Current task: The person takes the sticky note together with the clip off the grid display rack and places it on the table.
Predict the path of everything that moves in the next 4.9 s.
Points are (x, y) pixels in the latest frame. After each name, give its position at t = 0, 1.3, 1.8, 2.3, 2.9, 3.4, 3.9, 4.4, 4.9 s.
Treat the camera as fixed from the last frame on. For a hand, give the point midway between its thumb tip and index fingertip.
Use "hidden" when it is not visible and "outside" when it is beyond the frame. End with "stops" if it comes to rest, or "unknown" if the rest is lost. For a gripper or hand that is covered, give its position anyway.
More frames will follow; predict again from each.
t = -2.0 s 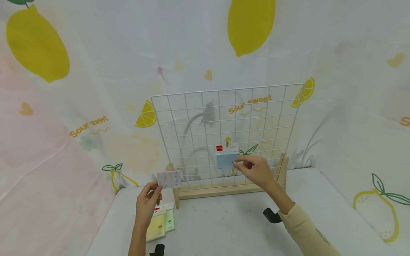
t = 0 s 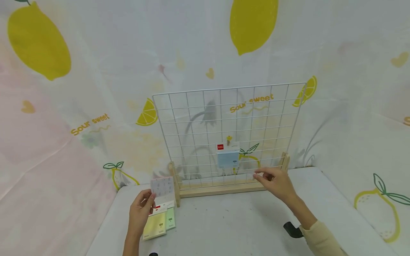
pink patterned sticky note pad: (163, 187) (155, 195) (153, 199) (153, 204) (153, 209) (151, 213) (150, 216) stops
small wooden clip: (254, 178) (270, 188) (276, 192) (280, 195) (283, 198) (285, 200) (285, 202) (287, 205) (287, 205)
left hand: (151, 194) (142, 204) (140, 208) (139, 213) (139, 218) (137, 223) (136, 226) (137, 229) (136, 230)
right hand: (252, 176) (268, 186) (274, 189) (278, 193) (281, 195) (282, 197) (283, 200) (285, 202) (287, 202)

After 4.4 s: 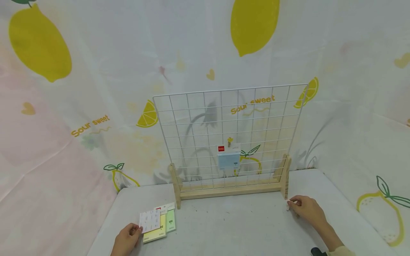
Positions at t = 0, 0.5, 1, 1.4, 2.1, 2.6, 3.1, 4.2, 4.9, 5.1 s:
left hand: (137, 231) (136, 232) (135, 226) (138, 221) (146, 213) (153, 208) (159, 203) (172, 190) (180, 181) (183, 180)
right hand: (287, 204) (288, 205) (292, 204) (290, 200) (286, 192) (284, 186) (280, 181) (270, 169) (262, 161) (258, 157)

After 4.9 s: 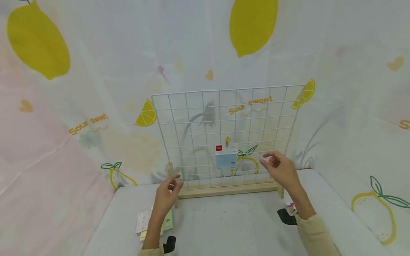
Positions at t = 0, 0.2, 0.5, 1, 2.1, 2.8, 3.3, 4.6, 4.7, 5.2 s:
blue sticky note pack: (227, 156) (227, 156) (227, 156) (227, 156) (227, 156) (227, 156) (228, 158) (223, 161) (222, 161) (215, 165)
wooden clip with yellow decoration: (227, 142) (227, 142) (227, 142) (227, 142) (227, 142) (228, 141) (228, 143) (231, 143) (232, 145) (236, 148)
left hand: (178, 180) (181, 179) (183, 178) (190, 174) (209, 166) (215, 164) (218, 167) (213, 171) (212, 171) (205, 174)
right hand: (260, 160) (255, 157) (251, 154) (243, 149) (226, 140) (223, 140) (224, 140) (229, 140) (230, 141) (233, 147)

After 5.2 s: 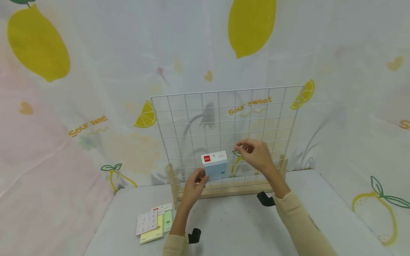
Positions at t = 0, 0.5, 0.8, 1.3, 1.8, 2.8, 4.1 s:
blue sticky note pack: (215, 166) (208, 170) (203, 173) (191, 178) (180, 185) (154, 196) (145, 214)
wooden clip with yellow decoration: (236, 149) (243, 155) (246, 159) (254, 165) (262, 172) (275, 185) (286, 199)
left hand: (205, 176) (198, 178) (193, 181) (181, 186) (170, 193) (143, 205) (132, 221)
right hand: (233, 148) (240, 155) (245, 159) (252, 165) (259, 173) (274, 185) (285, 198)

